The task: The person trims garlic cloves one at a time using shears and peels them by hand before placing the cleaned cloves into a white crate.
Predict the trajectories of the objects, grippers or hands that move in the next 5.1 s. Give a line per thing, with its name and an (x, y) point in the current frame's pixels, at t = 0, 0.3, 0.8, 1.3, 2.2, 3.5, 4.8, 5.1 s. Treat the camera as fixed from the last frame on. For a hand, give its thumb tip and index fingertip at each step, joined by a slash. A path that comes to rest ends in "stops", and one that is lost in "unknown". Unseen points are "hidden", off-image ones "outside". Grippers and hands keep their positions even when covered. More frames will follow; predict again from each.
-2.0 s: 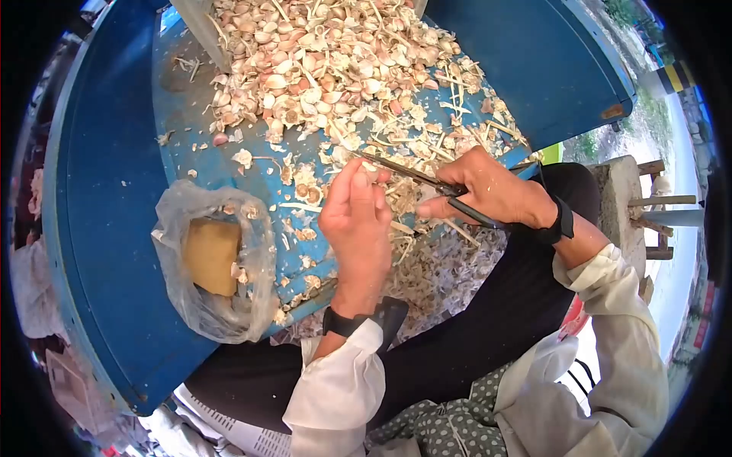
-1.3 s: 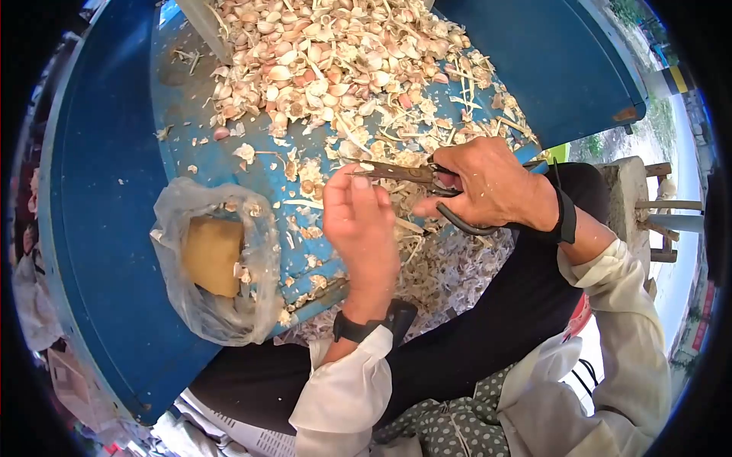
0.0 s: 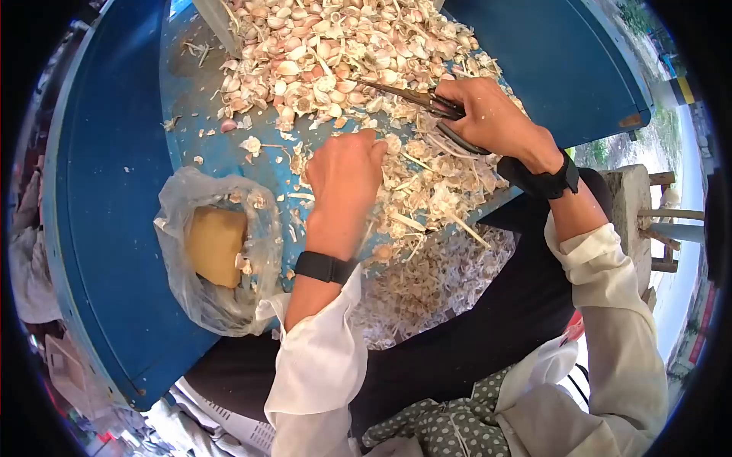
black-handled metal shears: (423, 99) (436, 99) (436, 115) (421, 157) (473, 100) (439, 155) (482, 109) (494, 101)
handful of garlic cloves: hidden hidden hidden (354, 187) hidden (371, 157) hidden hidden
left hand: (377, 144)/(368, 148) (387, 164)/(377, 140) (396, 169)/(384, 160) (336, 157)/(359, 154) (358, 120)/(363, 145) (387, 155)/(377, 133) (332, 123)/(335, 114) (383, 107)/(378, 102)
right hand: (443, 117)/(452, 109) (450, 126)/(460, 116) (447, 144)/(464, 132) (443, 182)/(459, 160) (462, 144)/(490, 164) (452, 186)/(477, 165) (475, 139)/(502, 140) (495, 128)/(520, 125)

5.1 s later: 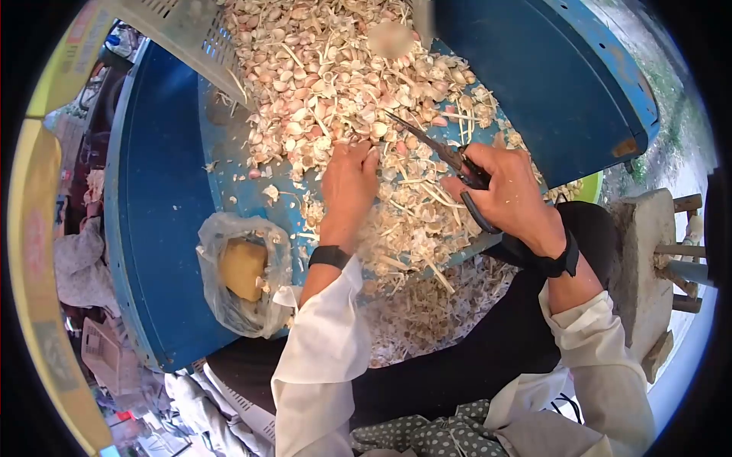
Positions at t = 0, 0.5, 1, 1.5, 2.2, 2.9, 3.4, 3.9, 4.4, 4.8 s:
black-handled metal shears: (448, 155) (421, 192) (407, 112) (403, 102) (388, 120) (368, 149) (400, 215) (383, 172) (352, 159) (388, 207)
handful of garlic cloves: hidden (367, 178) (368, 203) (365, 222) (362, 245) hidden hidden hidden hidden hidden
white garlic clove: hidden hidden hidden (385, 173) (378, 186) (371, 197) (349, 221) (344, 225) hidden hidden
pale pink garlic clove: hidden hidden hidden hidden hidden hidden hidden hidden (347, 200) (331, 217)
left hand: (372, 160)/(368, 155) (372, 183)/(365, 170) (368, 203)/(364, 192) (364, 192)/(380, 184) (359, 212)/(371, 210) (381, 199)/(384, 189) (349, 224)/(363, 216) (341, 231)/(355, 215) (345, 208)/(355, 202) (338, 220)/(337, 204)
right hand: (448, 184)/(479, 176) (428, 222)/(456, 202) (415, 138)/(434, 134) (394, 168)/(403, 156) (406, 140)/(417, 132) (363, 186)/(391, 181) (410, 248)/(441, 218) (381, 203)/(410, 189) (357, 188)/(372, 179) (397, 242)/(428, 204)

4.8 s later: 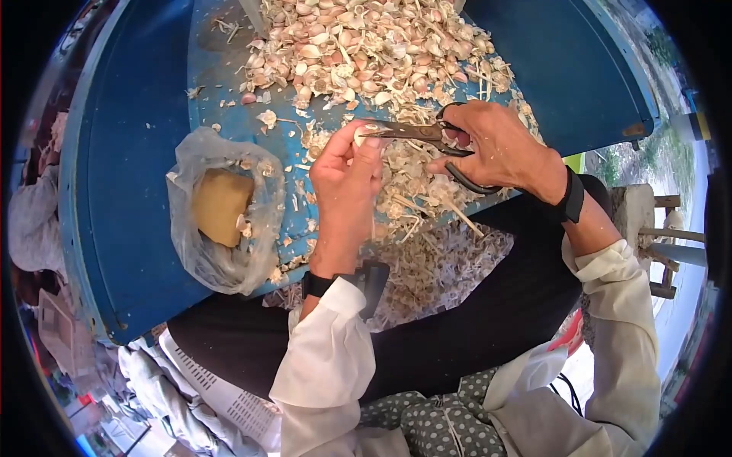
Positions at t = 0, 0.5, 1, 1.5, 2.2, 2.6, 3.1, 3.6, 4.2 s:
black-handled metal shears: (428, 134) (394, 79) (372, 124) (436, 148) (386, 89) (441, 91) (394, 66) (445, 98) (468, 157)
handful of garlic cloves: hidden (361, 186) (365, 182) (368, 177) (401, 177) (418, 177) (388, 168) (398, 173) (386, 167)
pale pink garlic clove: (363, 135) (374, 152) hidden hidden hidden hidden hidden hidden hidden
left hand: (374, 137)/(369, 123) (363, 145)/(365, 138) (372, 136)/(382, 134) (360, 145)/(374, 122) (412, 119)/(416, 124) (418, 142)/(437, 145) (366, 135)/(390, 138) (396, 136)/(406, 131) (406, 145)/(411, 137)
right hand: (435, 172)/(469, 138) (402, 96)/(413, 89) (392, 141)/(408, 119) (438, 176)/(470, 157) (421, 116)/(431, 101) (442, 139)/(457, 130) (411, 80)/(421, 72) (453, 146)/(480, 122) (473, 191)/(506, 195)

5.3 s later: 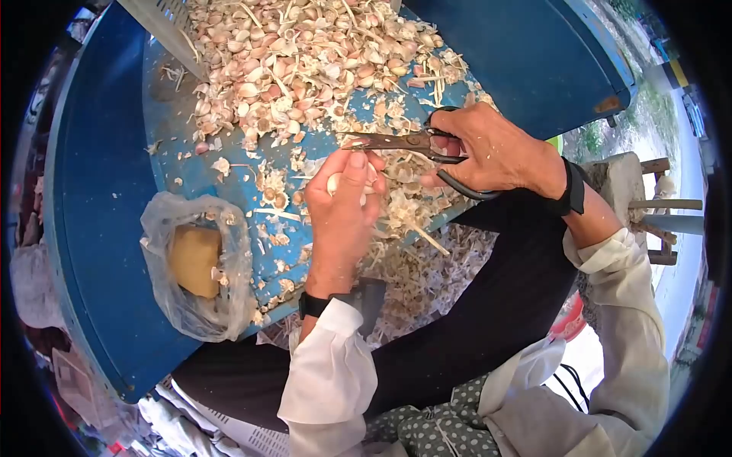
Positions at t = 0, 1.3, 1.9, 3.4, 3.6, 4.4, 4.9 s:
black-handled metal shears: (414, 142) (388, 164) (390, 68) (366, 70) (401, 55) (384, 67) (394, 93)
handful of garlic cloves: (349, 183) (366, 167) (364, 176) (352, 182) (365, 170) (363, 166) (345, 176)
white garlic clove: hidden hidden hidden hidden hidden (368, 126) (349, 143)
left hand: (358, 152)/(371, 151) (395, 148)/(403, 149) (361, 140)/(376, 140) (343, 152)/(357, 148) (338, 137)/(364, 135) (353, 132)/(365, 120) (351, 140)/(353, 135)
right hand: (428, 181)/(459, 145) (409, 148)/(418, 129) (407, 83)/(417, 72) (388, 86)/(398, 73) (396, 89)/(412, 80) (379, 124)/(383, 109) (398, 136)/(437, 108)

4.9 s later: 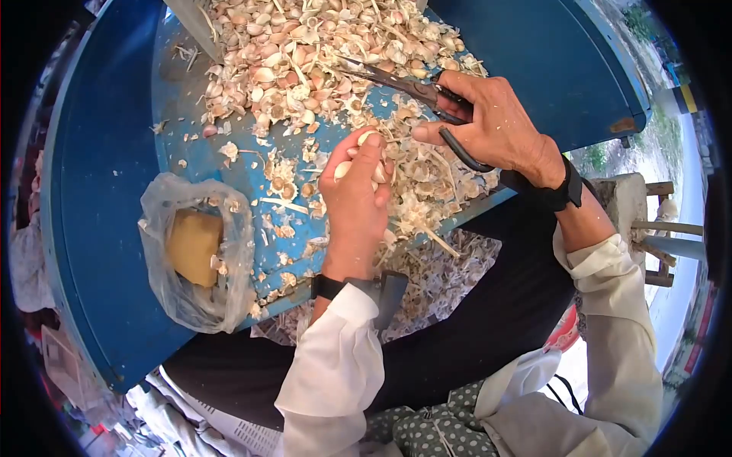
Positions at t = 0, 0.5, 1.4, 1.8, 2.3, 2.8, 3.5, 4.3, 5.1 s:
black-handled metal shears: (421, 91) (442, 136) (418, 71) (439, 124) (448, 159) (439, 150) (701, 183) (404, 54) (387, 75)
handful of garlic cloves: (361, 171) (357, 168) (389, 165) (382, 189) (370, 194) (361, 198) (406, 208) (352, 179) (387, 173)
white garlic clove: (368, 138) (384, 159) hidden hidden hidden hidden hidden hidden hidden
yellowish garlic clove: hidden hidden (412, 101) (386, 140) (381, 151) (379, 159) hidden hidden hidden
left hand: (372, 135)/(372, 131) (404, 166)/(387, 161) (391, 129)/(400, 126) (376, 153)/(386, 140) (376, 165)/(376, 141) (368, 170)/(376, 153) (385, 170)/(409, 168) (320, 143)/(351, 138) (362, 136)/(383, 135)
right hand: (421, 136)/(461, 111) (470, 149)/(483, 116) (421, 102)/(438, 87) (443, 180)/(477, 144) (461, 208)/(488, 162) (443, 193)/(479, 162) (682, 151)/(680, 152) (416, 75)/(425, 67) (384, 126)/(387, 117)

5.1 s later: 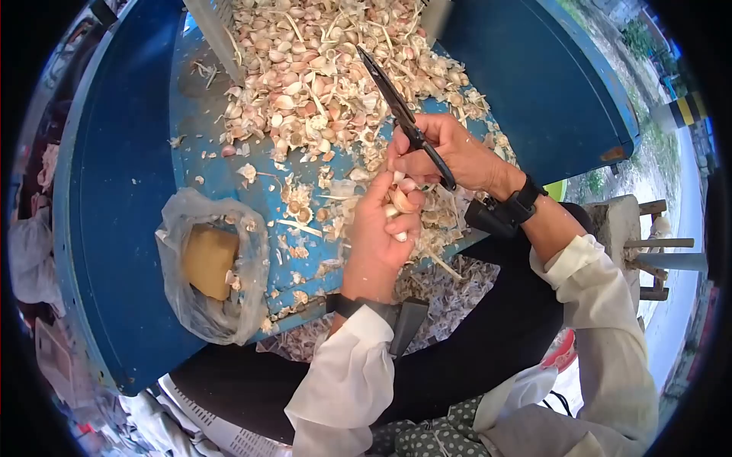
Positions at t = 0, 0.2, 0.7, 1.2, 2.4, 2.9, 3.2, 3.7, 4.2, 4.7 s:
black-handled metal shears: (403, 114) (385, 137) (366, 196) (416, 139) (270, 186) (310, 238) (330, 238) (286, 100) (271, 222) (323, 231)
handful of garlic cloves: (398, 202) (385, 218) (375, 234) (199, 447) hidden hidden hidden hidden hidden hidden
left hand: (377, 168)/(395, 168) (364, 185)/(381, 184) (360, 201)/(375, 199) (169, 439)/(171, 433) (250, 247)/(266, 249) (245, 260)/(251, 235) (254, 261)/(260, 237) (258, 260)/(264, 244) (267, 240)/(282, 226) (263, 241)/(268, 223)
right hand: (399, 161)/(401, 152) (383, 192)/(382, 173) (387, 210)/(394, 190) (394, 174)/(408, 165) (279, 222)/(281, 209) (320, 277)/(349, 236) (335, 268)/(373, 237) (299, 110)/(310, 100) (280, 256)/(307, 223) (328, 268)/(360, 232)

